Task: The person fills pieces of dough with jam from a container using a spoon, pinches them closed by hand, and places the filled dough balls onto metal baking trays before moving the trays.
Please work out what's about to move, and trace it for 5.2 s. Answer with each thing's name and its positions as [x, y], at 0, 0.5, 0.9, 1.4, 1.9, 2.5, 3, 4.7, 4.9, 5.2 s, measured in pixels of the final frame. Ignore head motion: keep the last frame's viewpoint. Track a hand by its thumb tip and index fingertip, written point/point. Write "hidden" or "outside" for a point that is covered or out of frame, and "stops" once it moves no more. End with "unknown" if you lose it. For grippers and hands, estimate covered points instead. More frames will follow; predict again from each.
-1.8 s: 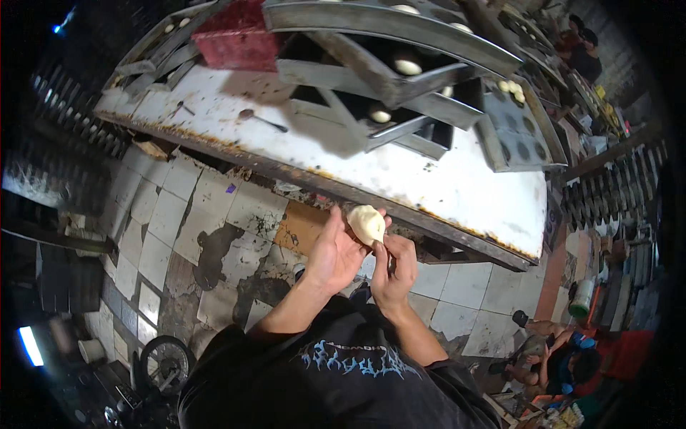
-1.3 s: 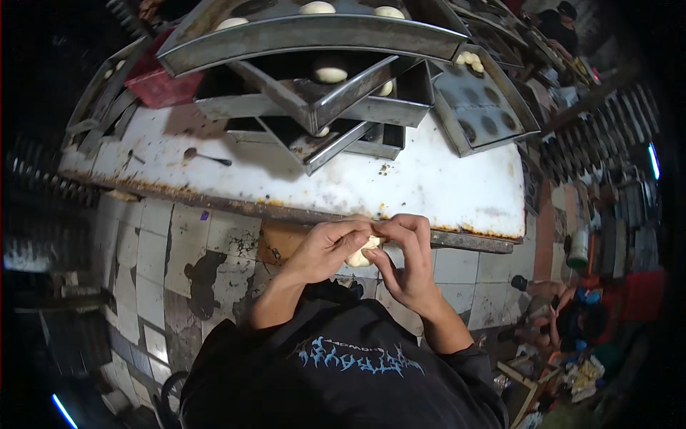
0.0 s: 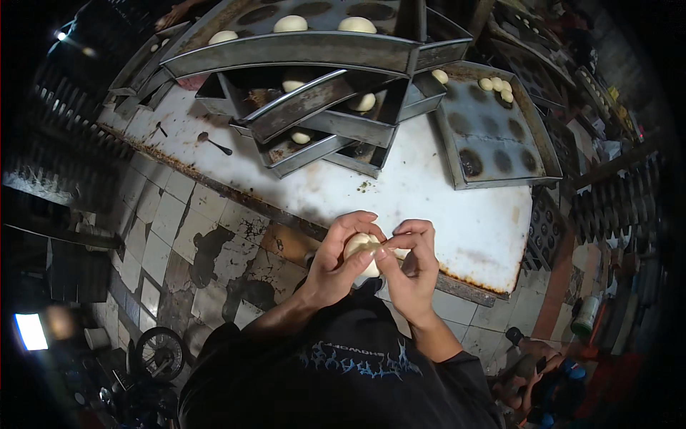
pale dough ball: [362, 254] [253, 278] [260, 239] [343, 199] outside [382, 7] stops
pale dough ball: hidden hidden hidden hidden hidden hidden hidden [190, 133] [179, 119] [165, 115]
large metal spoon: [213, 143] [213, 143] [213, 143] [213, 143] [213, 143] hidden hidden [186, 96] [201, 34] [199, 42]
left hand: [369, 252]/[369, 215] [260, 276]/[287, 247] [264, 254]/[273, 216] [321, 228]/[336, 178] [322, 244]/[350, 207] [347, 220]/[376, 201] [368, 210]/[371, 211] [182, 139]/[195, 130] [170, 129]/[182, 121] [158, 116]/[171, 111]
right hand: [375, 253]/[385, 244] [259, 287]/[266, 268] [267, 260]/[274, 258] [355, 234]/[389, 207] outside outside [459, 87]/[461, 89] [188, 98]/[191, 96] [201, 39]/[204, 38] [248, 57]/[250, 57]

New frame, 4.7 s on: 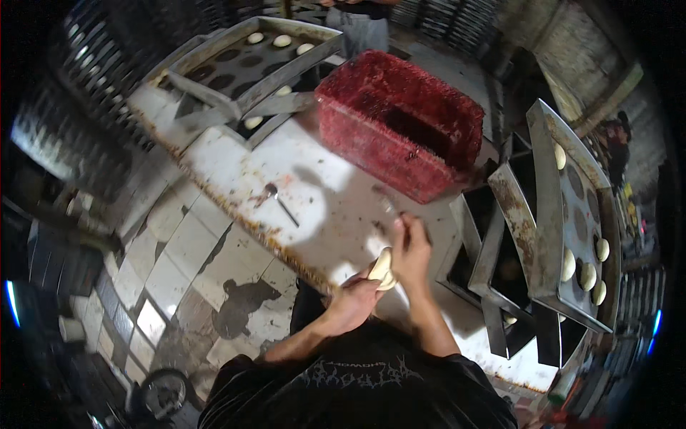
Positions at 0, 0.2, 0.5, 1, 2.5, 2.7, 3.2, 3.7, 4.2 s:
pale dough ball: [383, 269] [343, 223] [313, 203] [341, 187] [411, 399] [448, 415] [506, 422] [528, 385] [545, 386]
large metal spoon: [392, 210] [428, 106] [428, 123] [428, 154] [406, 255] stops
left hand: [372, 278]/[386, 263] [335, 241]/[340, 221] [299, 197]/[317, 193] [323, 182]/[342, 178] [407, 406]/[417, 384] [446, 406]/[453, 403] outside/[517, 415] [529, 387]/[536, 383] [546, 392]/[547, 386]
right hand: [403, 222]/[405, 219] [436, 124]/[436, 122] [434, 156]/[438, 158] [438, 167]/[438, 167] [420, 409]/[427, 407] outside [507, 423]/[516, 419] [533, 389]/[538, 384] [547, 392]/[555, 384]

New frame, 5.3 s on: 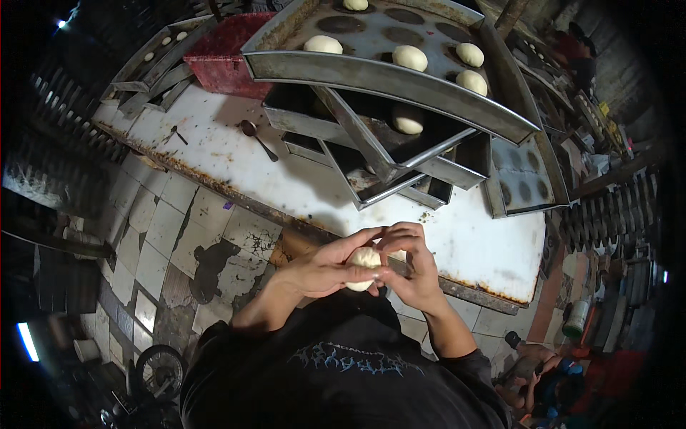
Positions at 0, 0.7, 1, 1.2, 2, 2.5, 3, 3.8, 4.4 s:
pale dough ball: [362, 268] [511, 131] [366, 4] [348, 26] [345, 17] stops
pale dough ball: hidden hidden hidden hidden hidden [519, 122] [317, 274] [214, 199] [198, 128]
left hand: [371, 264]/[389, 232] [387, 268]/[404, 228] [356, 254]/[383, 237] [333, 242]/[362, 241] [435, 234]/[440, 235] [425, 232]/[424, 239] [323, 279]/[329, 272] [217, 201]/[220, 192] [191, 126]/[207, 126]
right hand: [375, 272]/[384, 250] [462, 108]/[488, 82] [346, 13]/[360, 1] [326, 22]/[346, 9] [542, 132]/[539, 134] [534, 122]/[516, 116] [325, 323]/[326, 310] [263, 144]/[270, 140] [260, 58]/[264, 58]

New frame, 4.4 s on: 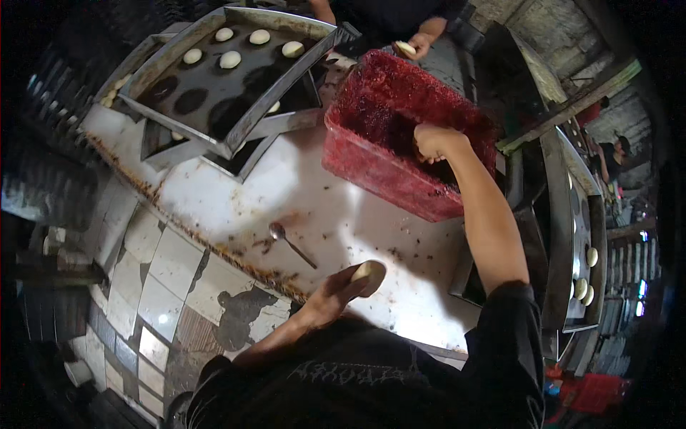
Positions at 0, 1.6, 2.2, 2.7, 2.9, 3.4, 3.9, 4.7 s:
pale dough ball: [369, 278] [378, 337] [418, 390] [494, 395] [501, 390] [527, 374] [546, 355] [509, 388]
left hand: [370, 283]/[373, 268] [364, 363]/[371, 334] [413, 389]/[422, 378] [493, 398]/[498, 384] [505, 385]/[508, 377] [536, 370]/[540, 356] [547, 357]/[550, 347] [511, 386]/[512, 377]
right hand: [426, 159]/[427, 159] [423, 287]/[421, 288] [427, 395]/[431, 387] [494, 404]/[509, 399] [500, 402]/[510, 400] [532, 373]/[536, 371] [550, 357]/[553, 354] [514, 396]/[519, 390]

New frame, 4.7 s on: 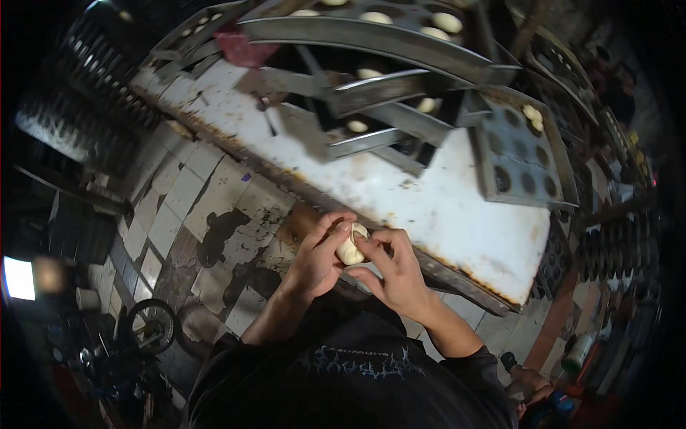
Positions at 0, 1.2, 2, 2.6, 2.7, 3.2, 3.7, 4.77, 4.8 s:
pale dough ball: [352, 243] [303, 152] [398, 12] [392, 6] stops
pale dough ball: hidden hidden hidden hidden hidden [534, 129] [552, 155] [223, 140] [226, 133]
large metal spoon: [267, 115] [267, 115] [267, 115] hidden hidden hidden hidden [245, 107] [235, 104]
left hand: [345, 229]/[354, 217] [297, 143]/[320, 143] [226, 113]/[272, 135] [335, 183]/[374, 205] [360, 190]/[392, 209] unknown
right hand: [361, 265]/[360, 243] [306, 161]/[312, 141] [386, 14]/[411, 6] [580, 81]/[586, 89] [555, 136]/[554, 144] [543, 124]/[533, 125] [554, 151]/[559, 152] [245, 109]/[250, 106] [235, 104]/[240, 102]

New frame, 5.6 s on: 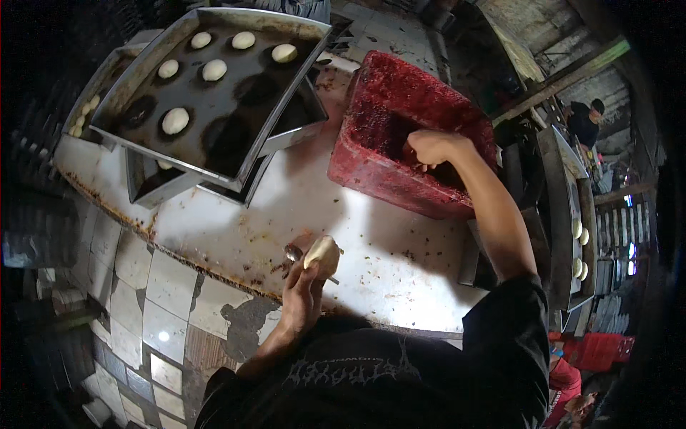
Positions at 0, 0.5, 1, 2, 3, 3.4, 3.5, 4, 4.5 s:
pale dough ball: [322, 257] [407, 238] [427, 311] [508, 353] [541, 320] [543, 321] [545, 324] [542, 327] [534, 324]
large metal spoon: [419, 267] [411, 241] [422, 276] [433, 292] stops
left hand: [313, 262]/[320, 247] [375, 238]/[401, 221] [422, 320]/[407, 286] [509, 349]/[507, 343] [541, 314]/[542, 314] [548, 316]/[546, 311] [549, 319]/[546, 310] [548, 322]/[545, 313] [536, 312]/[535, 313]
right hand: [420, 156]/[421, 159] [414, 254]/[418, 250] [431, 282]/[423, 281] [511, 355]/[516, 350] [541, 324]/[547, 320] [545, 329]/[549, 321] [546, 328]/[550, 322] [543, 328]/[548, 322] [537, 324]/[538, 316]

